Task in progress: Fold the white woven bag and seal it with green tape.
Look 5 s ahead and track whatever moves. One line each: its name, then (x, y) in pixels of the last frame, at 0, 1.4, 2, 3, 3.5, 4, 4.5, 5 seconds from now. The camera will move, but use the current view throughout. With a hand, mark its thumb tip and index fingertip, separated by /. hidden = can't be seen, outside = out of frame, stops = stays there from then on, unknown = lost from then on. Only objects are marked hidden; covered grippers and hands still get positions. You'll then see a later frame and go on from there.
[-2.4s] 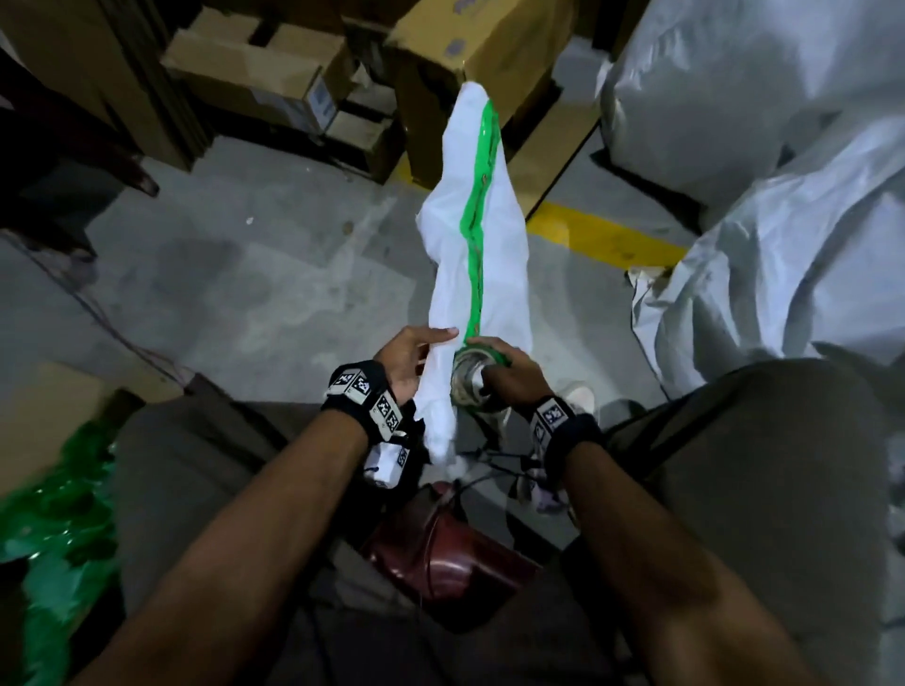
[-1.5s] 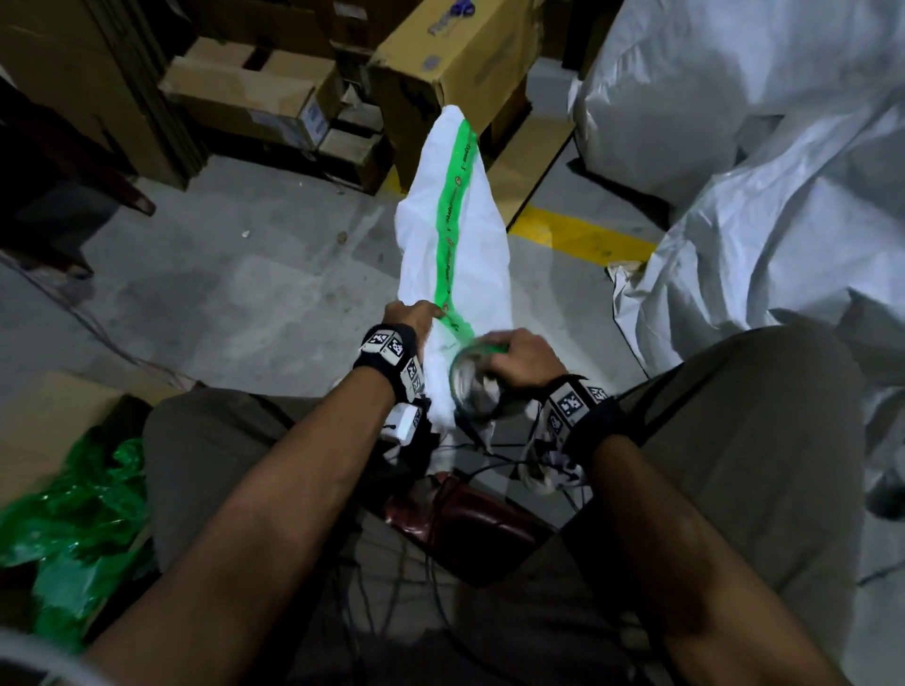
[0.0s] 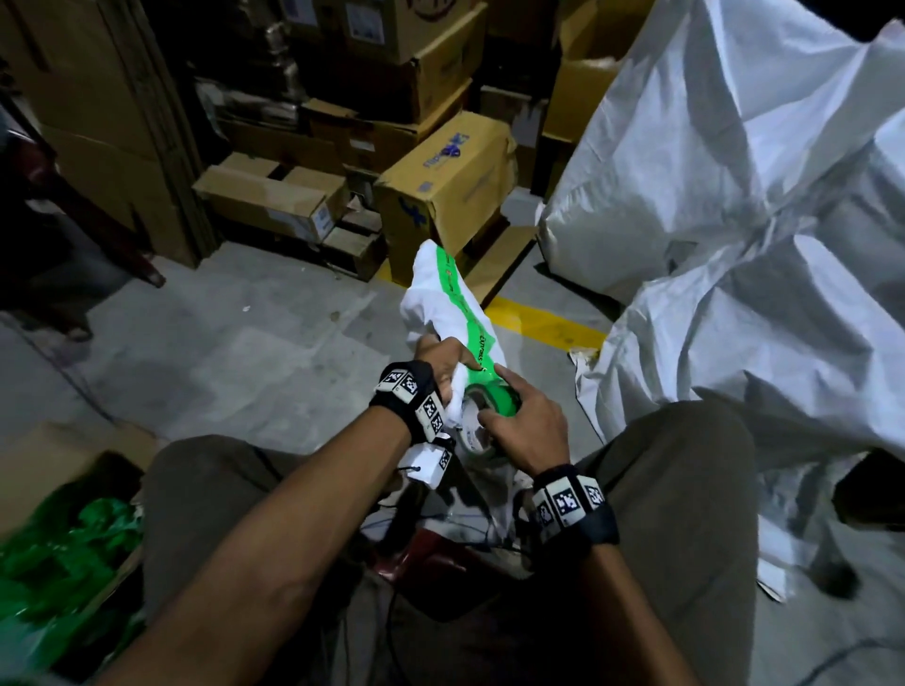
white woven bag: (452, 328) (450, 341) (453, 337) (455, 344) (454, 357) (455, 359) (447, 364) (444, 366)
roll of green tape: (488, 410) (473, 435) (479, 453) (470, 456) (483, 454) (468, 460) (470, 468) (454, 467)
left hand: (487, 363)/(461, 353) (467, 375)/(479, 358) (485, 387)/(473, 356) (486, 410)/(488, 387) (513, 496)/(483, 424) (487, 495)/(466, 425) (498, 503)/(472, 437) (480, 455)/(436, 417)
right hand: (480, 412)/(496, 363) (490, 431)/(490, 362) (479, 409)/(496, 369) (474, 385)/(513, 396) (498, 408)/(509, 395) (494, 423)/(502, 419) (483, 452)/(500, 450) (489, 466)/(484, 439)

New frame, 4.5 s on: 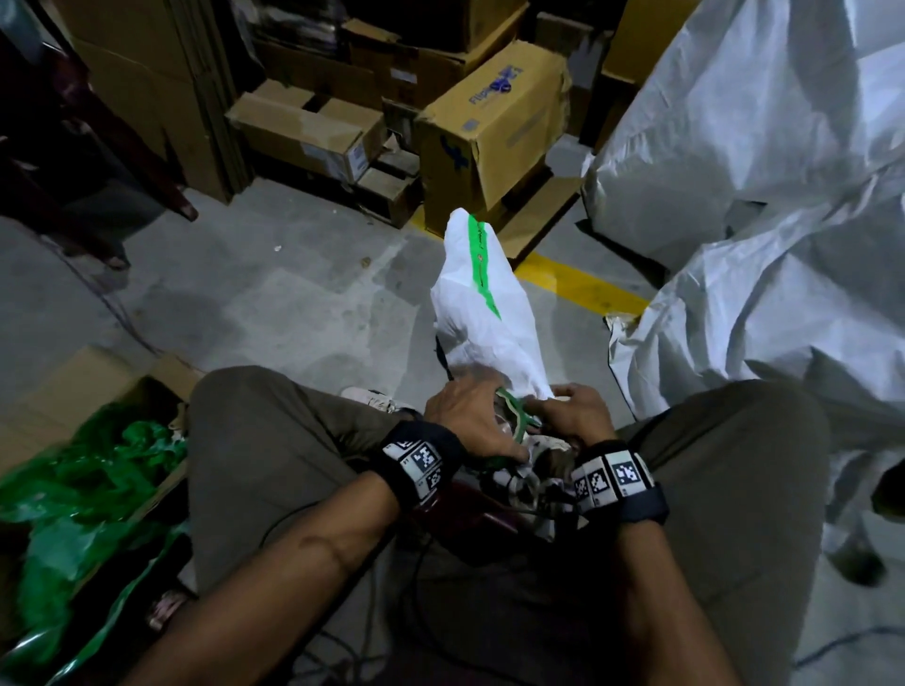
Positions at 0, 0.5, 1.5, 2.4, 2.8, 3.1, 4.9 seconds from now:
white woven bag: (488, 314) (484, 316) (488, 303) (473, 311) (476, 307) (485, 290) hidden
roll of green tape: (506, 421) (488, 419) (484, 345) (446, 359) (481, 389) (496, 375) hidden
left hand: (534, 458)/(509, 391) (517, 409)/(471, 368) (513, 363)/(475, 316) (456, 340)/(449, 360) (485, 377)/(472, 320) (507, 331)/(504, 326) unknown
right hand: (519, 407)/(535, 406) (524, 421)/(520, 394) (524, 371)/(532, 349) (464, 388)/(464, 347) (513, 373)/(495, 346) (525, 339)/(548, 316) unknown

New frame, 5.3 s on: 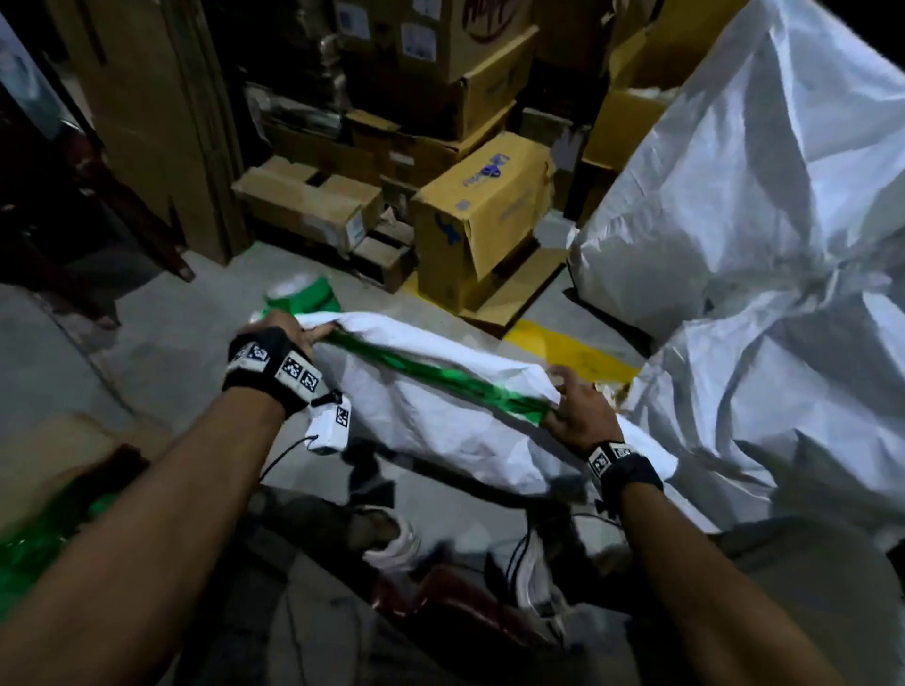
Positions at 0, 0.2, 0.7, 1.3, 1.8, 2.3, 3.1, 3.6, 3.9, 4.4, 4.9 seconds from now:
white woven bag: hidden (447, 441) (435, 434) (447, 452) (391, 439) (397, 448) (409, 463) (393, 462) (401, 466) (364, 446) (345, 420)
roll of green tape: hidden (304, 359) (285, 369) (334, 381) (331, 375) (322, 383) (377, 425) (354, 440) (343, 441) (389, 433) (373, 468)

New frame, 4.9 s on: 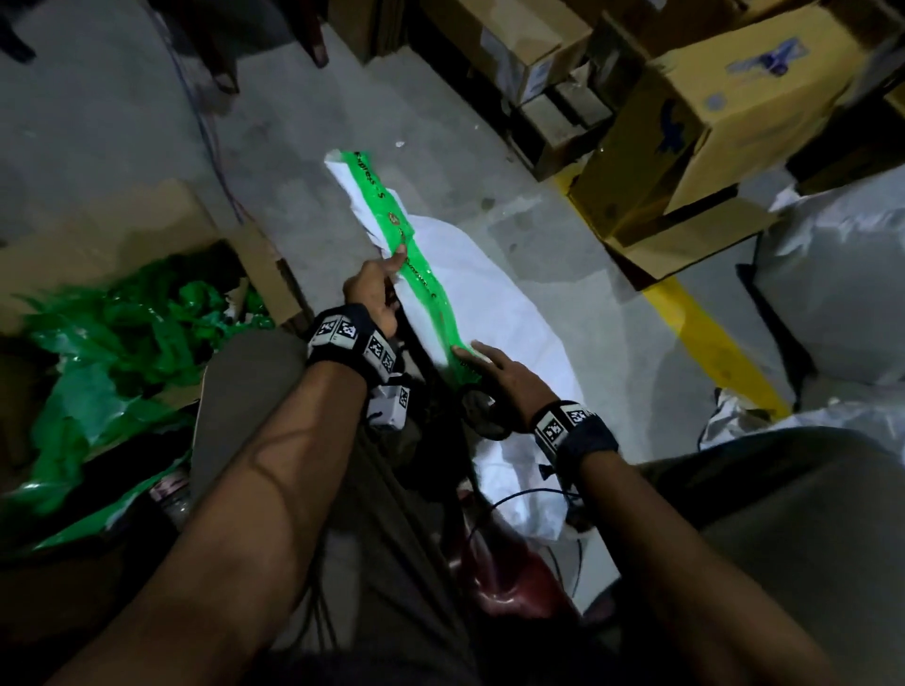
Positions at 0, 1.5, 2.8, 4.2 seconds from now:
white woven bag: (474, 332) (483, 336) (479, 327) (511, 351)
roll of green tape: (485, 399) (525, 345) (522, 367) (604, 421)
left hand: (413, 258)/(409, 258) (478, 305)/(482, 312) (488, 339)/(486, 342) (496, 341)/(494, 357)
right hand: (483, 399)/(460, 351) (544, 352)/(513, 306) (525, 381)/(518, 322) (632, 407)/(584, 346)

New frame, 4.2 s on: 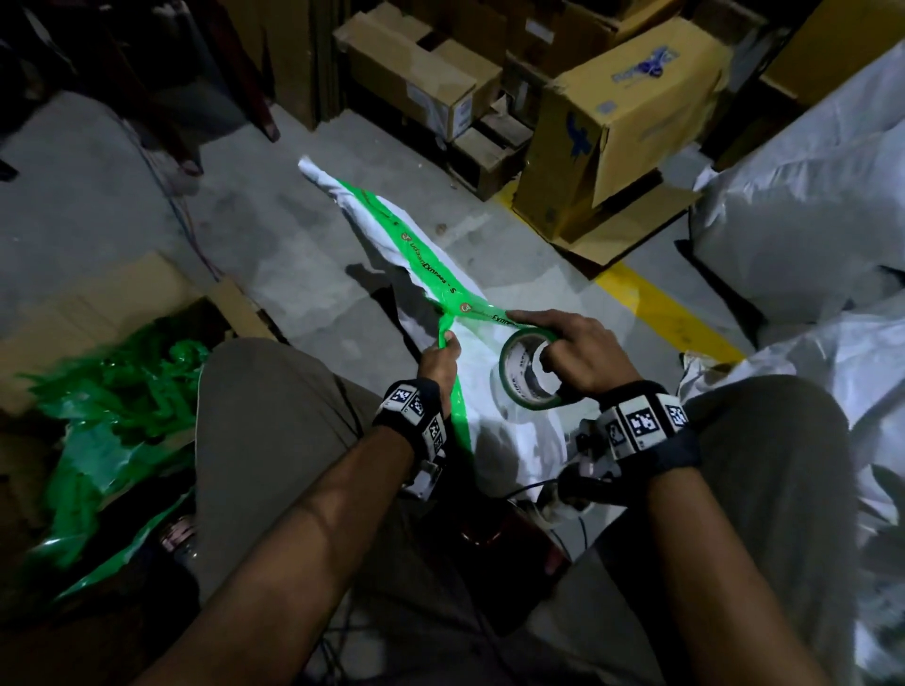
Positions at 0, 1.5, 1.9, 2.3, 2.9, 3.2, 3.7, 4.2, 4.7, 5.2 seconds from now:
white woven bag: (467, 339) (456, 316) (457, 313) (454, 312) (472, 296) (476, 303) (485, 299) (490, 273) (557, 325) (613, 335)
roll of green tape: (536, 368) (511, 366) (509, 364) (530, 437) (527, 427) (522, 419) (509, 428) (547, 411) (699, 280) (729, 281)
left hand: (450, 331)/(454, 348) (490, 325)/(499, 364) (476, 349)/(481, 359) (462, 320)/(459, 324) (521, 363)/(515, 359) (495, 317)/(501, 324) (507, 315)/(516, 314) (509, 348)/(578, 309) (660, 241)/(621, 254) (707, 248)/(675, 264)
right hand: (552, 348)/(511, 311) (505, 388)/(515, 335) (500, 391)/(522, 327) (525, 416)/(507, 362) (523, 416)/(542, 381) (518, 418)/(525, 365) (496, 417)/(540, 342) (554, 403)/(565, 337) (699, 285)/(723, 251) (750, 300)/(768, 258)

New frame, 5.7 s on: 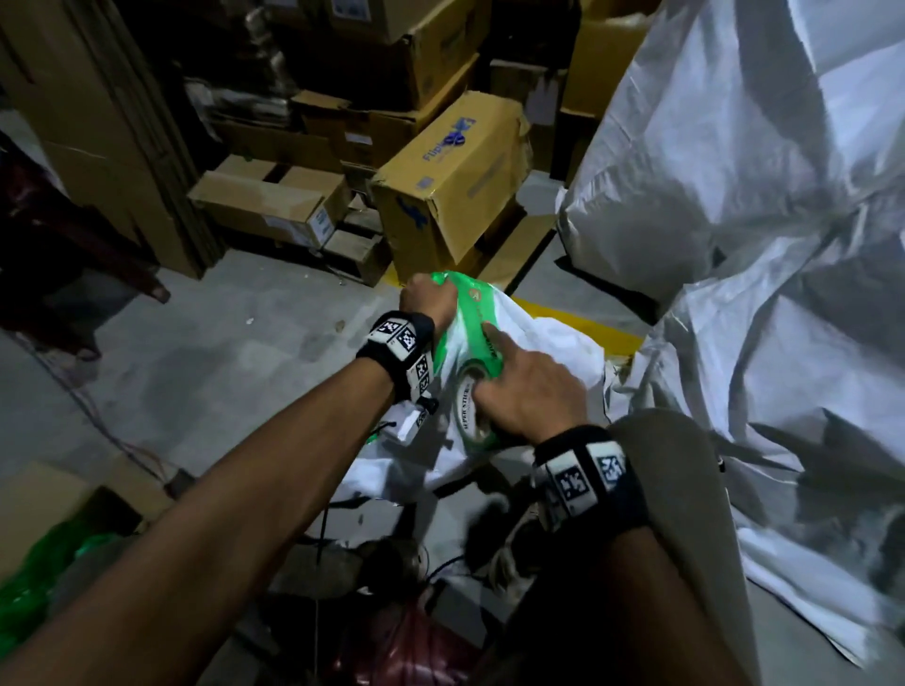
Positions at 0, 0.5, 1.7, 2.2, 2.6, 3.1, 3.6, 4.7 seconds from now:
white woven bag: (452, 396) (425, 407) (435, 380) (415, 385) (400, 388) (383, 392) (356, 403) (334, 408)
roll of green tape: (481, 403) (460, 391) (423, 385) (413, 403) (388, 415) (361, 423) (371, 446) (358, 470)
left hand: (446, 284)/(439, 290) (497, 312)/(487, 320) (449, 310)/(425, 334) unknown
right hand: (477, 370)/(489, 321) (456, 375)/(479, 323) (424, 353)/(460, 322) (410, 387)/(420, 311) (389, 405)/(384, 347) (356, 426)/(380, 392) (365, 427)/(363, 374) (340, 455)/(341, 413)

